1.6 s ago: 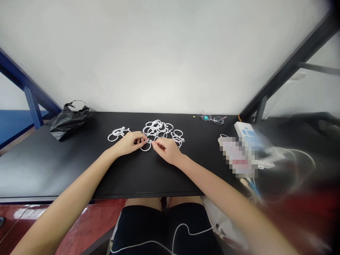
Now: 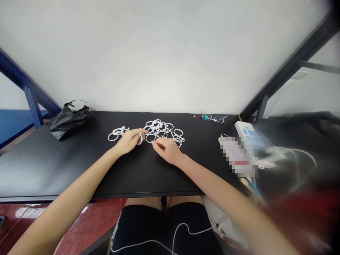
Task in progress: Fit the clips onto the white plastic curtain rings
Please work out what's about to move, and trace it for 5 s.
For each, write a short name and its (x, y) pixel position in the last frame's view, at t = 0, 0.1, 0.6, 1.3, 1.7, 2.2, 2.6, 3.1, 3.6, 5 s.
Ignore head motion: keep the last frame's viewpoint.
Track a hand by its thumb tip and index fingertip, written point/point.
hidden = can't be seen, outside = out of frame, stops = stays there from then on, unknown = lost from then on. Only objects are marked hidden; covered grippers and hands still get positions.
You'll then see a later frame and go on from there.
white plastic curtain ring: (140, 139) (140, 139) (139, 139) (138, 139) (138, 140) (141, 136) (144, 131) stops
left hand: (141, 134)/(148, 134) (141, 134)/(148, 136) (138, 135)/(143, 139) (137, 135)/(142, 135) (138, 135)/(141, 136) (141, 131)/(143, 136) (142, 129)/(144, 137) (143, 128)/(144, 138) (142, 128)/(144, 139) (149, 137)/(145, 140)

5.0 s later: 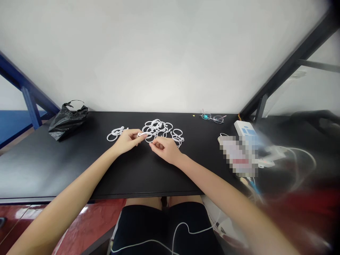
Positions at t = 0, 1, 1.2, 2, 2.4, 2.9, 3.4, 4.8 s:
white plastic curtain ring: (143, 134) (147, 134) (149, 134) (146, 141) (145, 142) (130, 132) (126, 133) (124, 133)
left hand: (148, 137)/(144, 140) (150, 139)/(152, 140) (152, 141)/(151, 140) (154, 147)/(155, 138) (154, 147)/(154, 140) (138, 133)/(137, 129) (133, 133)/(132, 130) (150, 143)/(153, 137)
right hand: (151, 145)/(155, 149) (152, 142)/(148, 138) (153, 140)/(149, 139) (153, 141)/(151, 142) (153, 141)/(152, 144) (153, 142)/(151, 142) (153, 142)/(152, 144) (153, 143)/(151, 145)

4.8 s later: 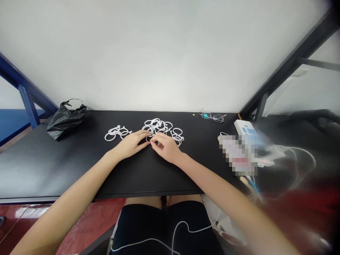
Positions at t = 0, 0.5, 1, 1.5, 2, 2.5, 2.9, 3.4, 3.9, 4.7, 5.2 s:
white plastic curtain ring: (150, 137) (149, 136) (149, 132) (149, 132) (150, 132) (150, 133) (149, 133) (150, 135) (150, 135) (152, 135) (156, 132)
left hand: (150, 142)/(153, 137) (149, 140)/(150, 140) (147, 136)/(148, 135) (148, 137)/(149, 136) (149, 138)/(151, 138) (149, 138)/(151, 138) (148, 138)/(151, 138) (147, 137)/(151, 137) (146, 138)/(152, 140) (149, 138)/(153, 138) (150, 138)/(154, 138)
right hand: (152, 142)/(151, 144) (152, 142)/(151, 144) (152, 142)/(151, 145) (154, 140)/(152, 142) (156, 136)/(154, 139) (154, 138)/(154, 139) (153, 138)/(154, 140) (153, 139)/(154, 140) (152, 141)/(151, 139) (153, 140)/(154, 145) (154, 139)/(155, 143)

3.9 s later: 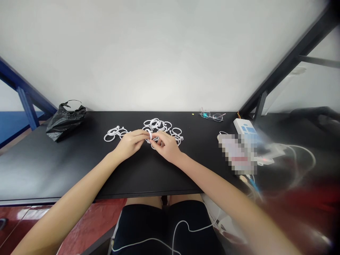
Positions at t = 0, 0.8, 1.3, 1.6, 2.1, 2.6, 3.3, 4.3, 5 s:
white plastic curtain ring: (149, 135) (151, 135) (155, 132) (155, 132) (156, 130) (156, 130) (154, 129) (145, 136) (143, 139)
left hand: (145, 138)/(151, 140) (148, 138)/(152, 139) (149, 138)/(153, 138) (150, 139)/(153, 137) (148, 136)/(148, 135) (150, 137)/(149, 136) (147, 133)/(149, 133) (149, 137)/(150, 135) (151, 141)/(151, 137)

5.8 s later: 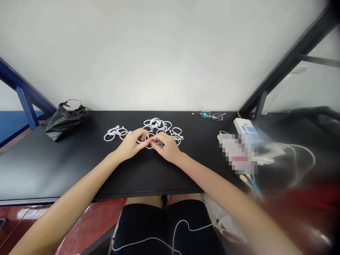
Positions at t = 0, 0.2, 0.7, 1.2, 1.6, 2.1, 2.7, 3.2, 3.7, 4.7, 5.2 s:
white plastic curtain ring: (143, 138) (143, 138) (130, 129) (129, 133) (127, 134) hidden hidden hidden hidden hidden hidden
white plastic curtain ring: (149, 144) (149, 144) (149, 144) (147, 144) (147, 144) (147, 137) (144, 136) (144, 137) (144, 136) (132, 131) (128, 133)
left hand: (151, 138)/(148, 139) (151, 139)/(149, 137) (138, 128)/(135, 126) (138, 134)/(136, 132) (138, 134)/(136, 132) (149, 139)/(149, 133) (150, 140)/(148, 134) (150, 140)/(150, 134) (148, 137)/(147, 139) (142, 131)/(136, 132) (135, 133)/(131, 132)

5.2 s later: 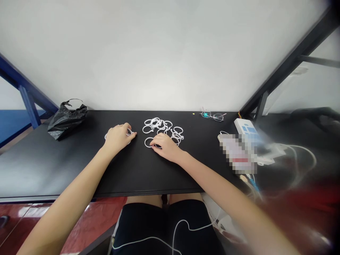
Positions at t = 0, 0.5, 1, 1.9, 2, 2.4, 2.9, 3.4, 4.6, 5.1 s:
left hand: (136, 133)/(131, 132) (136, 133)/(131, 129) (139, 132)/(136, 130) (146, 143)/(149, 142) (146, 142)/(148, 142) (150, 143)/(149, 142) (152, 148)/(150, 143) (146, 142)/(146, 144) (150, 144)/(151, 140) (151, 144)/(152, 140)
right hand: (153, 146)/(151, 148) (158, 147)/(153, 150) (157, 146)/(153, 150) (155, 144)/(152, 148) (156, 144)/(152, 148) (155, 143)/(151, 147) (156, 143)/(152, 147) (156, 144)/(151, 147) (155, 140)/(152, 144) (154, 140)/(151, 141)

